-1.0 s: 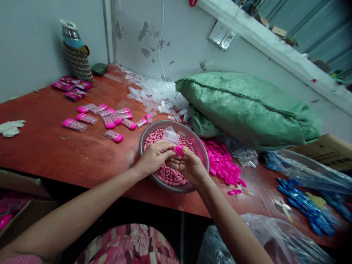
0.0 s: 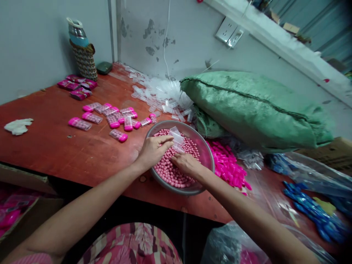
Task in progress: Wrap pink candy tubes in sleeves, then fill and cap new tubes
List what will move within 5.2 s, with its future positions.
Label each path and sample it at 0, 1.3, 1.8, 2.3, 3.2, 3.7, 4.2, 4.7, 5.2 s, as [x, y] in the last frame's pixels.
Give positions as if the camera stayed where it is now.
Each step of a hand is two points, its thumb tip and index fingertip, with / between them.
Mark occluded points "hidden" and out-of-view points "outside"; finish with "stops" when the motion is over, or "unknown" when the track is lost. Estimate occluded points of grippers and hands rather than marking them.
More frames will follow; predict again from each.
clear plastic candy tube: [176, 153] [182, 155] [184, 154] [185, 153] [183, 150] [179, 153] [185, 152] stops
pink flip cap: [243, 195] [243, 195] [243, 195] [243, 195] [243, 195] [244, 194] [258, 191] [192, 157] [199, 156]
left hand: [173, 142]/[176, 138] [183, 160]/[188, 159] [181, 156]/[186, 156] [184, 157]/[187, 154] [185, 154]/[186, 151] [188, 156]/[184, 150] [190, 154]/[188, 151] [188, 152]/[188, 151] [185, 154]/[189, 151]
right hand: [177, 162]/[175, 166] [186, 164]/[184, 156] [187, 160]/[187, 157] [190, 160]/[186, 149] [202, 159]/[200, 153] [248, 192]/[249, 199] [251, 179]/[254, 180] [192, 156]/[189, 148] [198, 158]/[199, 146]

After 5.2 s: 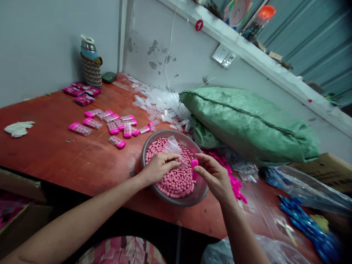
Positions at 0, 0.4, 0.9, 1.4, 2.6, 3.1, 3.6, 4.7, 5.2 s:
clear plastic candy tube: [180, 160] [181, 162] [177, 168] [177, 169] [177, 169] [153, 121] [133, 130] stops
pink flip cap: [195, 166] [192, 162] [183, 167] [183, 169] [183, 169] [161, 119] [136, 132] stops
clear plastic candy tube: hidden hidden hidden hidden hidden [177, 153] [172, 151] [167, 167] [179, 160]
left hand: [181, 163]/[186, 161] [182, 165]/[187, 161] [180, 168]/[185, 167] [180, 170]/[184, 169] [179, 166]/[185, 165] [158, 125]/[158, 115] [171, 152]/[176, 145] [166, 152]/[170, 146] [177, 163]/[180, 160]
right hand: [194, 167]/[195, 156] [191, 167]/[191, 159] [185, 172]/[183, 167] [185, 174]/[184, 169] [186, 165]/[179, 165] [183, 150]/[178, 149] [173, 153]/[173, 153] [165, 172]/[164, 172] [180, 166]/[181, 161]

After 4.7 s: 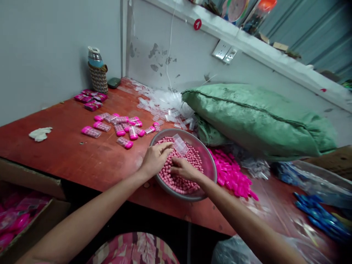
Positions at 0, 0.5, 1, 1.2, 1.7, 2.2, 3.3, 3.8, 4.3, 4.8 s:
clear plastic candy tube: [173, 164] [184, 156] [185, 158] [185, 158] [187, 157] [188, 158] [188, 160] [185, 158] [180, 163] [181, 167]
pink flip cap: hidden hidden hidden hidden hidden [229, 185] [195, 153] [191, 152] [185, 161] [185, 163]
left hand: [171, 149]/[175, 143] [183, 159]/[185, 157] [185, 164]/[189, 160] [184, 162]/[188, 157] [189, 160]/[187, 154] [190, 159]/[188, 154] [188, 162]/[192, 160] [186, 159]/[191, 159] [180, 163]/[183, 170] [181, 168]/[180, 175]
right hand: [171, 169]/[170, 169] [185, 162]/[186, 157] [195, 152]/[194, 148] [200, 150]/[200, 145] [222, 180]/[217, 176] [229, 186]/[228, 185] [197, 164]/[197, 155] [192, 161]/[192, 153] [189, 167]/[188, 162] [187, 171]/[189, 169]

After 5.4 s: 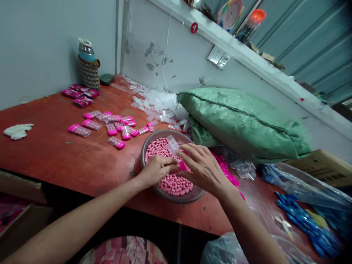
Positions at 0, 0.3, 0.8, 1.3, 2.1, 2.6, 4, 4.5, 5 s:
clear plastic candy tube: [177, 164] [176, 159] [174, 159] [171, 162] [170, 161] [172, 159] [174, 151] [176, 158] [177, 160]
pink flip cap: [182, 166] [180, 153] [176, 153] [174, 156] [173, 156] [177, 154] [184, 150] [183, 152] [182, 160]
left hand: [178, 166]/[180, 169] [175, 157]/[179, 155] [173, 157]/[176, 159] [171, 160]/[172, 168] [170, 160]/[172, 166] [173, 159]/[176, 163] [173, 153]/[172, 144] [182, 161]/[183, 161] [178, 163]/[183, 160]
right hand: [179, 170]/[175, 154] [171, 167]/[184, 146] [170, 164]/[178, 147] [170, 164]/[172, 151] [169, 163]/[171, 149] [176, 159]/[175, 148] [188, 150]/[185, 143] [185, 154]/[182, 145] [188, 166]/[180, 153]

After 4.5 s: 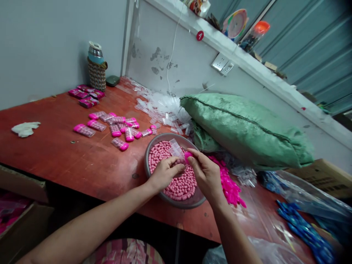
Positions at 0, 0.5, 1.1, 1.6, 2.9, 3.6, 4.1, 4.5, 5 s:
clear plastic candy tube: [180, 162] [181, 165] [182, 169] [183, 169] hidden [124, 124] [158, 161] [164, 177] [162, 174]
pink flip cap: [188, 156] [187, 165] [187, 170] [188, 169] hidden [132, 122] [162, 158] [168, 176] [166, 167]
left hand: [187, 165]/[187, 165] [183, 167]/[187, 164] [184, 168]/[190, 167] [185, 169]/[191, 164] [120, 118]/[120, 113] [126, 120]/[128, 116] [156, 159]/[162, 153] [167, 180]/[175, 175] [169, 169]/[173, 162]
right hand: [190, 159]/[187, 149] [193, 171]/[186, 158] [194, 173]/[187, 160] [192, 170]/[187, 158] [135, 143]/[138, 129] [139, 126]/[135, 123] [166, 151]/[150, 151] [175, 175]/[164, 162] [178, 166]/[168, 160]

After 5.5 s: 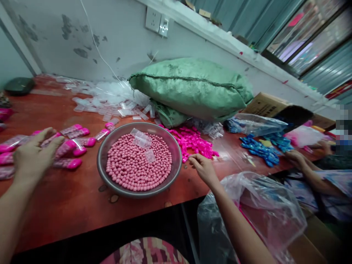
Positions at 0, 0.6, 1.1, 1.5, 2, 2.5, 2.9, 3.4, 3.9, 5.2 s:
clear plastic candy tube: [96, 165] [60, 155] stops
pink flip cap: [102, 159] [70, 154] stops
clear plastic candy tube: [150, 156] [150, 156] [147, 159] [148, 149] [139, 151] [136, 153] [137, 155] [139, 156] [143, 158] [135, 156]
pink flip cap: hidden hidden hidden hidden hidden hidden hidden [187, 164] [173, 150] [142, 155]
right hand: [190, 159]/[187, 160] [175, 151]/[172, 149] [150, 161]/[148, 158] [148, 155]/[147, 159] [139, 161]/[140, 157] [172, 145]/[169, 142] [191, 160]/[186, 158] [188, 165]/[188, 166] [174, 151]/[172, 143] [156, 149]/[152, 145]

